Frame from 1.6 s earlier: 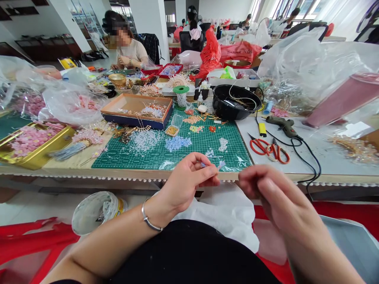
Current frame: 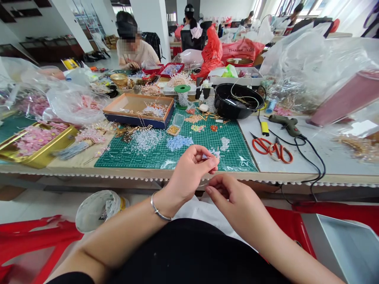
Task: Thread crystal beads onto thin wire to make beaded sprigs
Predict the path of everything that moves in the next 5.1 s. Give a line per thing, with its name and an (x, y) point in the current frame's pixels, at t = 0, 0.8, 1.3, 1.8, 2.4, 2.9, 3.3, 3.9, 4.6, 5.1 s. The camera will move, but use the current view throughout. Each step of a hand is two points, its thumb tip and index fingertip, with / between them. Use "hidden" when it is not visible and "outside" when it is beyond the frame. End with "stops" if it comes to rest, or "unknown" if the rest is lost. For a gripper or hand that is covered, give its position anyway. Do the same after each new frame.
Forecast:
blue flower beaded wire sprig: (213, 159) (208, 157) (214, 172) (214, 186) (224, 183) (227, 185) (227, 198) (223, 204) (223, 210) (215, 211)
left hand: (218, 158)/(210, 155) (212, 157)/(201, 154) (219, 169)/(211, 166) (218, 201)/(224, 184) (224, 194)/(225, 190) (229, 192)/(227, 193) (224, 196)/(231, 201) (228, 206)/(225, 206) (223, 213)/(224, 214) (215, 196)/(219, 213)
right hand: (209, 189)/(208, 191) (212, 198)/(201, 199) (223, 189)/(218, 186) (219, 197)/(220, 205) (233, 190)/(231, 193) (234, 188)/(234, 193) (236, 197)/(238, 204) (226, 198)/(233, 208) (228, 204)/(225, 208) (223, 217)/(225, 222)

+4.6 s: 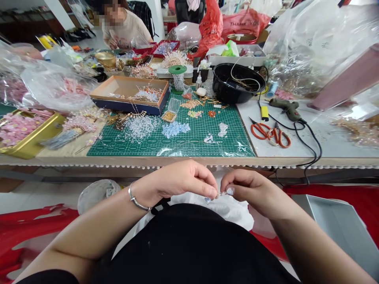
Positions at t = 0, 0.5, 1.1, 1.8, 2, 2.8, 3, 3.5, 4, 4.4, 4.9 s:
blue flower beaded wire sprig: (219, 194) (211, 195) (213, 191) (217, 165) (218, 165) (218, 191) (219, 187) (218, 187) (215, 176) (217, 171) (212, 168)
left hand: (220, 197)/(220, 197) (211, 180)/(215, 196) (219, 199)/(212, 198) (220, 163)/(214, 171) (218, 164)/(212, 172) unknown
right hand: (224, 187)/(222, 192) (219, 201)/(221, 205) (217, 198)/(217, 201) (223, 182)/(218, 173) (231, 179)/(221, 170) (224, 187)/(225, 198) (232, 190)/(227, 196) (237, 187)/(220, 185) (230, 186)/(221, 182) (226, 186)/(218, 182) (231, 188)/(219, 178)

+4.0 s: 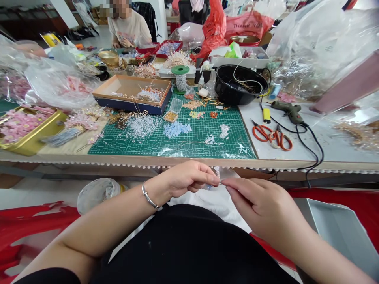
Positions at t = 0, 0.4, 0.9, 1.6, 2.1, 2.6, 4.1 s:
blue flower beaded wire sprig: (217, 177) (219, 173) (214, 169) (206, 164) (190, 149) (186, 141) (187, 143)
left hand: (222, 182)/(215, 186) (219, 174)/(213, 181) (217, 168)/(214, 177) (207, 166)/(203, 172) (150, 146)/(150, 154) (135, 140)/(138, 139) (91, 123)/(96, 126)
right hand: (231, 189)/(222, 184) (227, 188)/(220, 184) (233, 190)/(221, 180) (216, 170)/(211, 164) (186, 142)/(193, 150) (180, 134)/(182, 137) (148, 107)/(149, 111)

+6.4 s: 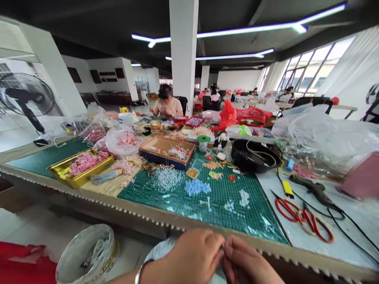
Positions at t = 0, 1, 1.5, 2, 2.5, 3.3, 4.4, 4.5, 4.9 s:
thin wire with clear crystal beads: hidden (235, 263) (236, 259) (234, 260) (229, 253) (230, 253) (237, 266) (237, 266) (231, 262)
left hand: (219, 253)/(222, 249) (231, 261)/(236, 265) (228, 260)/(232, 259) (219, 251)/(223, 259) (225, 255)/(225, 260) (225, 251)/(232, 251) (222, 259)/(224, 265) (221, 260)/(224, 264) (225, 259)/(224, 267)
right hand: (226, 239)/(227, 257) (237, 257)/(237, 269) (240, 257)/(241, 263) (245, 249)/(238, 255) (230, 251)/(232, 263) (232, 255)/(238, 264) (248, 242)/(238, 248) (249, 242)/(239, 246) (230, 258)/(234, 272)

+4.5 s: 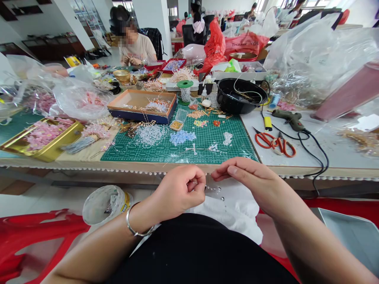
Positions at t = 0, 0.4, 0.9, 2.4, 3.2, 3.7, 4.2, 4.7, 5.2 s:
blue flower beaded wire sprig: (191, 149) (191, 149) (191, 149) (191, 140) (220, 189) (219, 189) (220, 182) (220, 187) (216, 198)
thin wire with clear crystal beads: (213, 189) (208, 187) (211, 181) (233, 170) (212, 196) (208, 186) (213, 185) (209, 187) (210, 197)
left hand: (199, 188)/(201, 190) (202, 186)/(202, 192) (207, 180)/(209, 183) (192, 138)/(190, 139) (221, 185)/(217, 184) (219, 187)/(221, 187) (219, 183)/(219, 183) (217, 189)/(218, 189) (215, 194)/(214, 192)
right hand: (225, 169)/(215, 174) (207, 184)/(210, 193) (214, 178)/(217, 186) (248, 167)/(248, 173) (225, 190)/(224, 197) (223, 190)/(222, 191) (223, 189)/(222, 191) (220, 190)/(219, 182) (217, 195)/(223, 205)

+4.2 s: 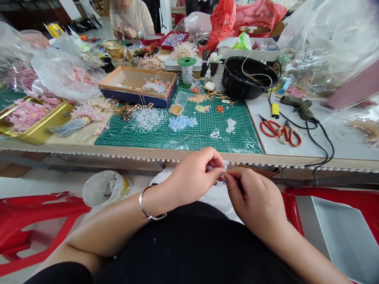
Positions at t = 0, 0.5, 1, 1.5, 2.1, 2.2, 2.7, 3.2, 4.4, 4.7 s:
blue flower beaded wire sprig: (224, 170) (224, 174) (219, 186) (226, 187) (227, 187) (226, 190) (233, 182) (233, 175) (224, 172) (221, 188)
thin wire with clear crystal beads: (216, 173) (212, 175) (212, 185) (210, 197) (213, 191) (213, 192) (218, 186) (217, 180) (215, 178) (212, 192)
left hand: (224, 170)/(224, 171) (222, 177)/(223, 177) (218, 182)/(218, 180) (225, 185)/(225, 185) (225, 178)/(224, 184) (221, 176)/(220, 185) (219, 177)/(214, 177) (228, 180)/(226, 183) (214, 173)/(217, 179) (217, 164)/(219, 167)
right hand: (227, 177)/(226, 179) (224, 177)/(223, 170) (220, 183)/(226, 194) (226, 184)/(230, 195) (227, 187)/(229, 195) (228, 188)/(230, 197) (235, 182)/(236, 191) (237, 176)/(237, 181) (227, 177)/(226, 181) (222, 189)/(227, 200)

